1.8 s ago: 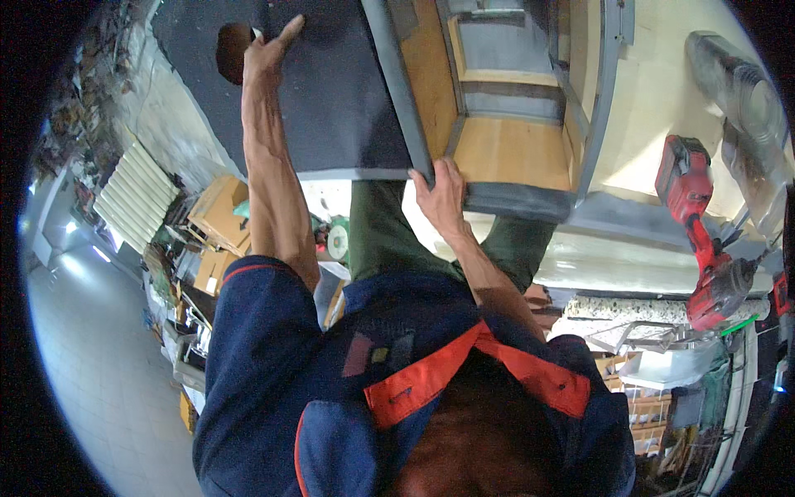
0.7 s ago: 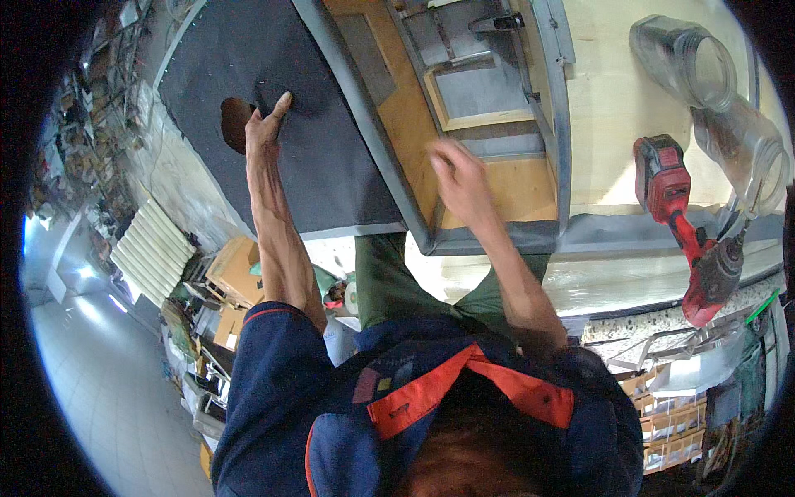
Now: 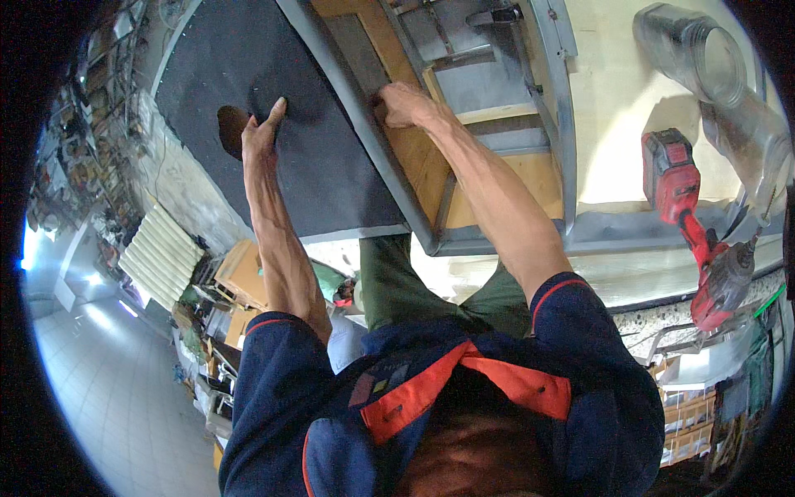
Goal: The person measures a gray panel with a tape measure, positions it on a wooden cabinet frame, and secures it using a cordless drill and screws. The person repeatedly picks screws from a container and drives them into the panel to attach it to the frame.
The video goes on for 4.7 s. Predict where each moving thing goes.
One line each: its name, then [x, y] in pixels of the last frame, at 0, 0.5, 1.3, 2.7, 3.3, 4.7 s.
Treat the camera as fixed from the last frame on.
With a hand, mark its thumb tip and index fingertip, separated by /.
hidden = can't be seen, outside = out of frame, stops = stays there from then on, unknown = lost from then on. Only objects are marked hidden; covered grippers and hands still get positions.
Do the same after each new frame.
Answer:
red cordless drill: [696, 236] [696, 236] [698, 237] [489, 168] [485, 165] [467, 160]
brass screw: [764, 220] [764, 220] hidden [405, 124] [393, 123] hidden
right hand: [394, 117]/[390, 109] [389, 110]/[387, 104] [676, 214]/[702, 197] [463, 159]/[468, 160] [454, 157]/[465, 157] [438, 160]/[447, 153]

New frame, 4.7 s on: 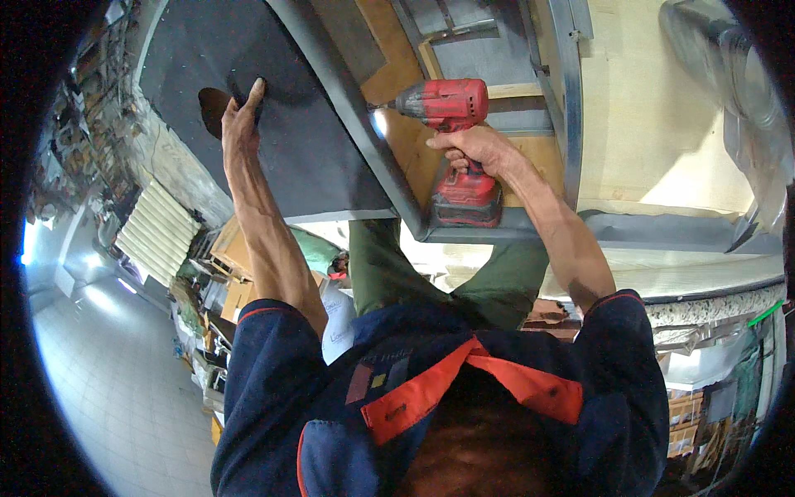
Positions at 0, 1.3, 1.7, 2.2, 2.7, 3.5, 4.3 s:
red cordless drill: [461, 144] [466, 132] [557, 229] [668, 239] [674, 252] stops
left hand: [260, 80]/[256, 84] [270, 77]/[251, 84] [276, 78]/[263, 86] [273, 81]/[252, 91] stops
right hand: [429, 143]/[440, 135] [447, 123]/[454, 118] [547, 214]/[548, 204] [670, 205]/[677, 196] unknown

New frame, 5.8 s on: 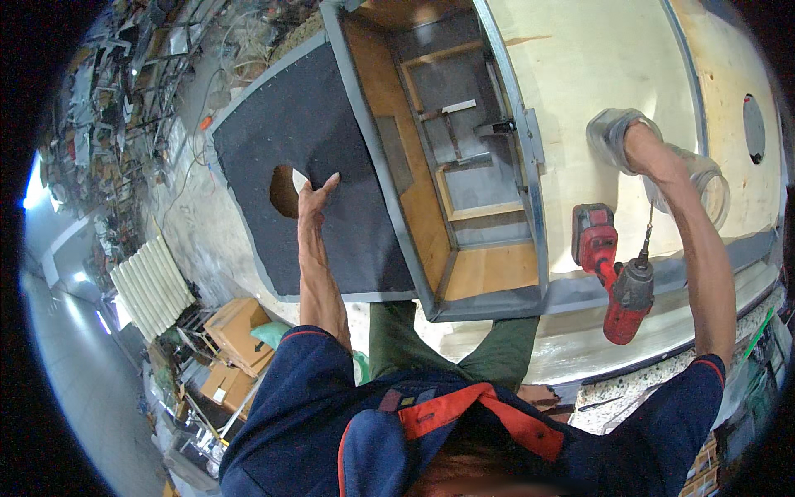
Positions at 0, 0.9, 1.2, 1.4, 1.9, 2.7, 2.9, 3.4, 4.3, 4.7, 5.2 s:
red cordless drill: [612, 273] [612, 273] [612, 273] [612, 273] [612, 273] [612, 273] [612, 273] [612, 274] [472, 146] [454, 129] [451, 124]
brass screw: [651, 212] [651, 212] [651, 212] [651, 212] [651, 212] [651, 212] [651, 212] [657, 225] [393, 89] [384, 94] [386, 95]
small metal washer: hidden hidden hidden hidden [637, 159] [642, 222] [642, 223] [654, 246] [400, 96] [386, 97] [381, 97]
right hand: [623, 142]/[612, 132] [623, 146]/[618, 142] [626, 151]/[615, 140] [635, 157]/[631, 153] [642, 165]/[642, 164] [650, 224]/[646, 212] [674, 235]/[672, 218] [598, 273]/[622, 267] [451, 145]/[451, 142] [433, 125]/[440, 125] [428, 119]/[435, 118]

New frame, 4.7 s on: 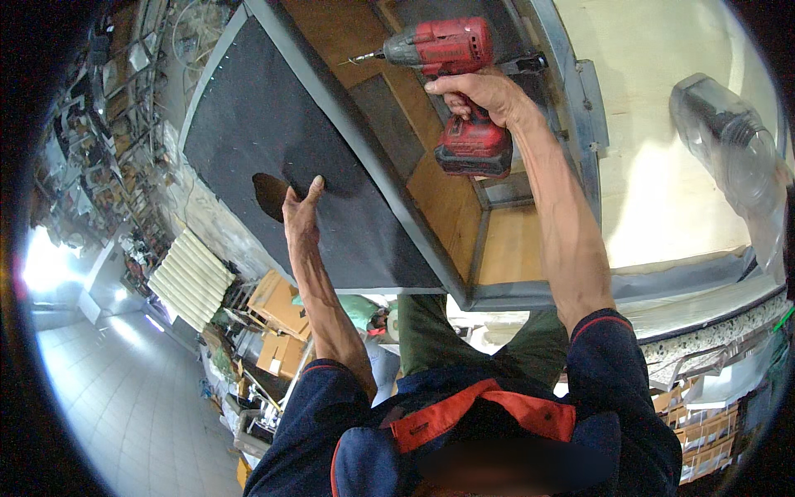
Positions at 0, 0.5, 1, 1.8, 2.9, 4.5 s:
red cordless drill: [462, 89] [457, 80] [455, 79] [441, 75] [428, 79] [738, 246]
left hand: [320, 179]/[311, 176] [320, 180]/[312, 177] [321, 179]/[310, 177] [322, 178]/[311, 177] [323, 178]/[315, 172] [472, 320]/[472, 316]
right hand: [429, 90]/[440, 86] [421, 80]/[431, 76] [416, 80]/[432, 77] [409, 81]/[419, 81] [399, 89]/[405, 84] [748, 234]/[755, 212]

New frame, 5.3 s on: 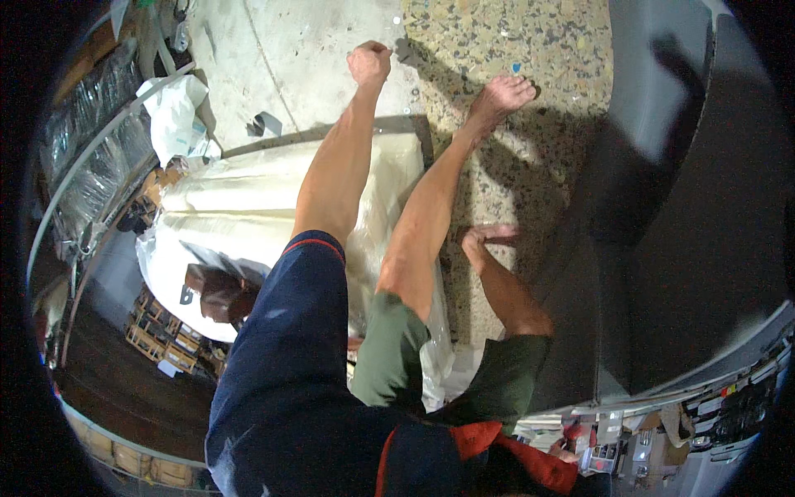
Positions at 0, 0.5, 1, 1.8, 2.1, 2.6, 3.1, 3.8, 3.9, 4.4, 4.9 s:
red cordless drill: hidden hidden [565, 437] [566, 448] [558, 460] [559, 465] [573, 460] stops
small metal washer: [396, 21] hidden hidden hidden hidden hidden hidden hidden [548, 321] [546, 319] [544, 316]
left hand: [389, 51]/[384, 49] [390, 23]/[389, 21] [394, 128]/[388, 125] [571, 482]/[575, 479] [572, 439]/[575, 434] [572, 429]/[574, 425] [599, 477]/[602, 473] [584, 454]/[584, 454] [583, 455]/[584, 454] [591, 460]/[591, 456] [588, 461]/[589, 458]
right hand: [602, 405]/[591, 397] [598, 382]/[588, 375] [581, 429]/[578, 417] [587, 431]/[585, 425] [582, 441]/[582, 441] [581, 449]/[583, 442] [575, 444]/[587, 443] [564, 453]/[567, 445] [569, 452]/[571, 445] [575, 459]/[574, 457] [578, 461]/[576, 459]

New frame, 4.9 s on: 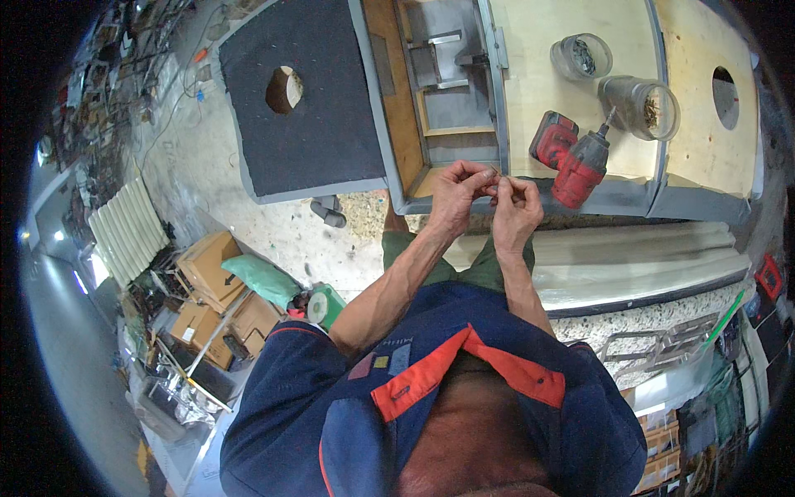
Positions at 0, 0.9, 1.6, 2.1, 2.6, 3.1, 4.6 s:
red cordless drill: [570, 159] [570, 159] [573, 153] [528, 114] [475, 96] [434, 31] outside
brass screw: [497, 176] [506, 174] [524, 98] [477, 34] [418, 28] [387, 4] outside
small metal washer: [498, 178] [506, 178] [497, 103] [484, 43] [433, 20] [397, 7] outside
left hand: [487, 171]/[486, 171] [497, 161]/[498, 166] [526, 106]/[529, 108] [473, 35]/[486, 42] [423, 32]/[432, 36] outside outside
right hand: [504, 180]/[505, 181] [511, 185]/[513, 184] [548, 159]/[575, 151] [502, 135]/[515, 117] [462, 118]/[464, 108] [432, 46]/[428, 47] outside

